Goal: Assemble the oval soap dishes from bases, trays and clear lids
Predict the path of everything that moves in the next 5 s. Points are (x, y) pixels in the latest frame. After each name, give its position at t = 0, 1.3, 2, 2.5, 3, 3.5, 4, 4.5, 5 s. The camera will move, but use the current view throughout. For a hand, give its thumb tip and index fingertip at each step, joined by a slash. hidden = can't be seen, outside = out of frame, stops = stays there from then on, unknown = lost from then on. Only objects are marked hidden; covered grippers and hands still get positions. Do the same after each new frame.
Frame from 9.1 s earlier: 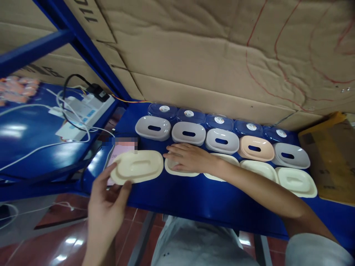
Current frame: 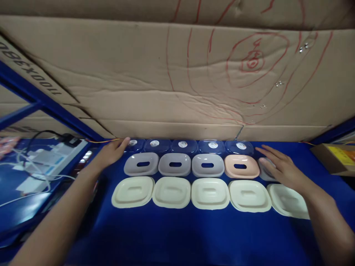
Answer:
cream oval soap dish base: (133, 192) (134, 192) (138, 195) (128, 233) (126, 230) (136, 231) (155, 255) (166, 247) (174, 247)
gray slotted soap tray: (141, 164) (141, 164) (141, 164) (141, 164) (141, 164) (142, 164) (144, 161) (182, 222) (179, 239)
clear oval lid with sticker: (132, 145) (148, 146) stops
left hand: (131, 142)/(129, 139) (132, 206)/(135, 197) (128, 213)/(132, 202) (109, 259)/(120, 242) (112, 254)/(117, 242) (122, 260)/(120, 242) outside/(138, 233) (164, 263)/(139, 220) (170, 260)/(144, 221)
right hand: (261, 160)/(256, 149) (214, 202)/(203, 195) (145, 174)/(138, 163) (143, 178)/(137, 163) (165, 220)/(162, 203) (145, 185)/(139, 169) (143, 176)/(136, 156) (180, 247)/(175, 206) (185, 264)/(173, 226)

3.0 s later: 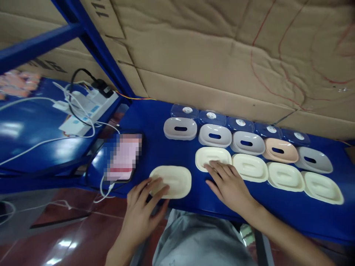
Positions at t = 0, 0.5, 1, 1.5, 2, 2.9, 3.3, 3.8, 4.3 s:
cream oval soap dish base: (170, 182) (178, 184) (201, 204) (215, 200) (217, 201) hidden hidden hidden hidden
gray slotted soap tray: (180, 129) (181, 129) (176, 127) (226, 185) (219, 197) (221, 195) (221, 196) stops
clear oval lid with sticker: (185, 112) (185, 112) (185, 112) (185, 112) (185, 112) (185, 112) (184, 115) (220, 163) (222, 195)
left hand: (164, 196)/(169, 188) (170, 202)/(170, 189) (193, 214)/(188, 185) (214, 210)/(197, 175) (212, 209)/(202, 176) (217, 213)/(210, 182) (217, 214)/(211, 183) (216, 212)/(203, 175) (216, 213)/(204, 175)
right hand: (208, 180)/(204, 167) (192, 148)/(187, 132) (181, 140)/(176, 119) (228, 202)/(231, 170) (227, 214)/(223, 185) (185, 124)/(182, 106) (182, 127)/(182, 105) (221, 184)/(226, 149) (226, 214)/(225, 184)

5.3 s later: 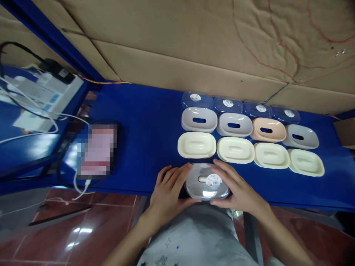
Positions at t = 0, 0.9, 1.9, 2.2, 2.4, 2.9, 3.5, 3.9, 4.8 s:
cream oval soap dish base: (197, 146) (197, 146) (197, 146) (197, 146) (197, 146) (197, 146) (197, 146) (196, 150) (200, 181)
gray slotted soap tray: (206, 183) (155, 168) (153, 96) stops
clear oval lid with sticker: (207, 181) (157, 165) (153, 91) stops
left hand: (201, 197)/(191, 164) (150, 184)/(137, 158) (158, 108)/(148, 89) (164, 101)/(152, 83) (168, 100)/(158, 81) (167, 100)/(162, 84) (170, 104)/(167, 84) (192, 159)/(194, 144) (197, 198)/(197, 169)
right hand: (211, 201)/(211, 168) (222, 193)/(219, 172) (225, 190)/(218, 176) (226, 188)/(219, 175) (226, 188)/(220, 176) (226, 189)/(219, 175) (226, 188)/(219, 175) (225, 188)/(218, 175) (209, 137)/(200, 119)

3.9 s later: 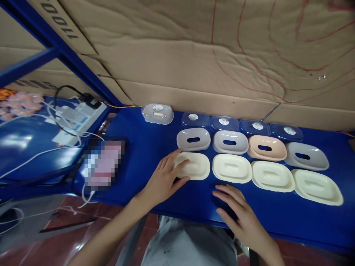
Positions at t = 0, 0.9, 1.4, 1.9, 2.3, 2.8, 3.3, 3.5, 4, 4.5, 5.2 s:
cream oval soap dish base: (192, 166) (194, 199) (195, 190) (192, 193) hidden hidden hidden hidden hidden hidden hidden
gray slotted soap tray: (194, 140) (192, 139) (192, 146) (200, 182) (194, 191) (194, 194) (192, 192) (193, 192) (192, 191) (189, 191) (189, 195)
clear oval lid with sticker: (196, 120) (196, 120) (196, 120) (196, 120) (196, 120) (196, 120) (196, 120) (196, 120) (188, 127) (198, 166) (189, 192)
left hand: (187, 176)/(189, 161) (190, 219)/(189, 186) (187, 205)/(185, 174) (186, 203)/(168, 166) (186, 208)/(174, 168) (187, 210)/(184, 172) (183, 206)/(187, 177) (181, 206)/(187, 177) (183, 212)/(183, 173) (186, 215)/(171, 165) (185, 215)/(178, 171)
right hand: (219, 209)/(212, 195) (204, 154)/(196, 136) (198, 160)/(189, 137) (205, 197)/(200, 169) (201, 206)/(195, 178) (202, 208)/(195, 180) (197, 218)/(189, 178) (191, 168)/(186, 141) (191, 139)/(189, 122) (208, 188)/(206, 162) (202, 210)/(197, 188)

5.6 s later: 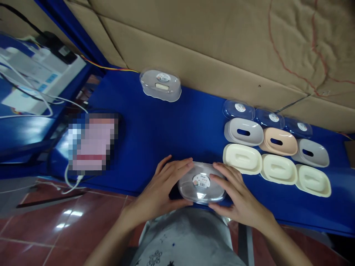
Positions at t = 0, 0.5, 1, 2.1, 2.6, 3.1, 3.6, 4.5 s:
cream oval soap dish base: (242, 159) (242, 159) (242, 159) (242, 159) (242, 159) (221, 153) (215, 152) (216, 159)
gray slotted soap tray: (202, 184) (201, 184) (202, 183) (198, 111) (196, 97) stops
gray slotted soap tray: (244, 132) (244, 132) (244, 132) (244, 132) (244, 132) (244, 132) (243, 133) (222, 158)
clear oval lid with sticker: (202, 182) (201, 182) (202, 181) (198, 108) (196, 93) stops
left hand: (192, 202)/(194, 164) (192, 199)/(195, 164) (191, 198)/(195, 165) (194, 119)/(197, 104) (219, 135)/(229, 120) (216, 174)/(219, 160) (203, 162)/(220, 138) (204, 171)/(212, 134)
right hand: (211, 201)/(208, 177) (211, 201)/(209, 173) (209, 203)/(212, 170) (235, 198)/(236, 179) (237, 197)/(233, 181) (253, 194)/(249, 188) (252, 154)/(254, 136) (224, 171)/(228, 143)

